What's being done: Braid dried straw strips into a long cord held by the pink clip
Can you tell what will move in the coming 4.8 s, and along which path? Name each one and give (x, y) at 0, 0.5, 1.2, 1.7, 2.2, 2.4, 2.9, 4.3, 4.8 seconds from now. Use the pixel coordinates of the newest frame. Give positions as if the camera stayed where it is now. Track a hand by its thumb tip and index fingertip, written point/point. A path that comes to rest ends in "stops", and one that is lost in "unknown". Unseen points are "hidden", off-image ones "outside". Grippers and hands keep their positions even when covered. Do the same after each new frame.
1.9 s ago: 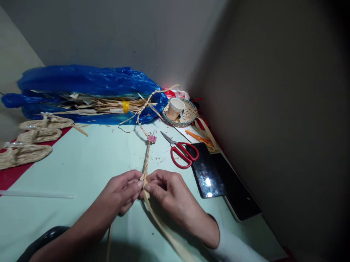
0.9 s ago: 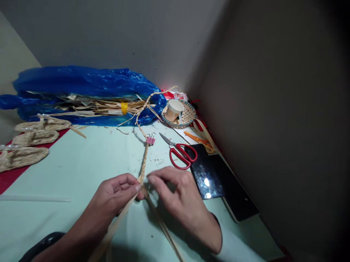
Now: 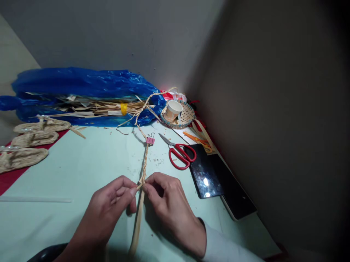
left hand: (141, 186)/(137, 197) (135, 213)/(146, 197) (141, 191)/(138, 195) (148, 186)/(142, 193) (148, 191)/(143, 197) (148, 190)/(146, 196) (143, 188)/(146, 186) (142, 190)/(138, 188) (138, 194)/(141, 203)
right hand: (145, 185)/(143, 196) (143, 185)/(137, 190) (142, 188)/(137, 195) (145, 188)/(137, 198) (151, 198)/(146, 208) (143, 209)/(140, 214) (150, 185)/(145, 184) (140, 190)/(143, 192) (141, 189)/(140, 195)

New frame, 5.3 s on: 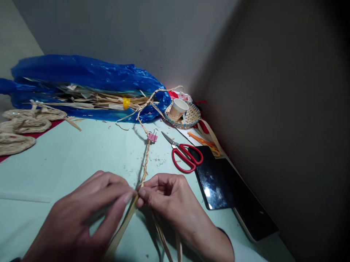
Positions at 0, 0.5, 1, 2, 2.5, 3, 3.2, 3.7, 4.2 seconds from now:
left hand: (134, 192)/(138, 196) (145, 189)/(144, 196) (145, 195)/(145, 201) (142, 194)/(143, 193) (135, 195)/(126, 190) unknown
right hand: (130, 193)/(139, 199) (144, 193)/(139, 206) (143, 201)/(142, 214) (134, 192)/(133, 207) (141, 194)/(139, 207) (139, 198)/(128, 208) (135, 203)/(134, 208) (137, 191)/(140, 212) (139, 195)/(139, 198)

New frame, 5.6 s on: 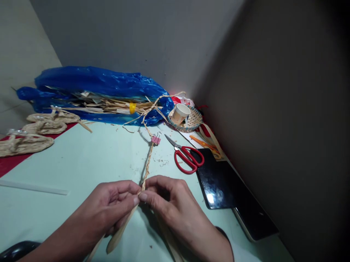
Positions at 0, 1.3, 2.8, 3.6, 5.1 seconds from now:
braided straw cord: (148, 163) (150, 165) (150, 166) (145, 168) (143, 181)
right hand: (139, 189)/(140, 200) (141, 193)/(145, 206) (148, 200)/(150, 220) (137, 206)/(143, 225) (139, 206)/(136, 217)

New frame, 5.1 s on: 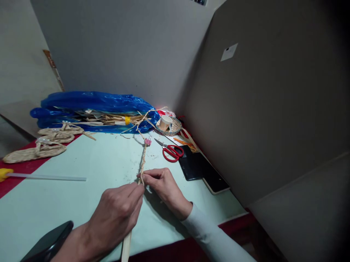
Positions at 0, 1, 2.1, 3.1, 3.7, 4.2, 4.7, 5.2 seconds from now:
left hand: (138, 192)/(144, 202) (145, 173)/(141, 177) (146, 179)/(143, 181) (142, 194)/(149, 200) (143, 191)/(140, 202) (150, 180)/(142, 184) (146, 182)/(139, 185) (145, 182)/(141, 188)
right hand: (142, 176)/(139, 185) (146, 176)/(139, 186) (140, 177)/(140, 183) (145, 180)/(146, 186) (138, 182)/(144, 182) (143, 180)/(145, 183) (144, 182)/(145, 188) (143, 187)/(144, 195)

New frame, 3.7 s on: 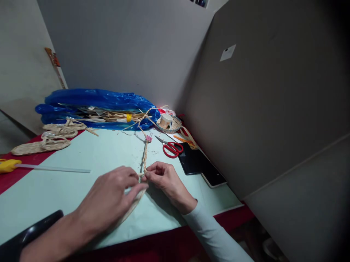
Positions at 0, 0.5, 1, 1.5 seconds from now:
left hand: (145, 182)/(142, 193) (152, 172)/(144, 176) (148, 173)/(142, 177) (147, 174)/(143, 180)
right hand: (141, 173)/(146, 174) (145, 172)/(146, 175) (146, 175)/(147, 180) (145, 179)/(146, 186)

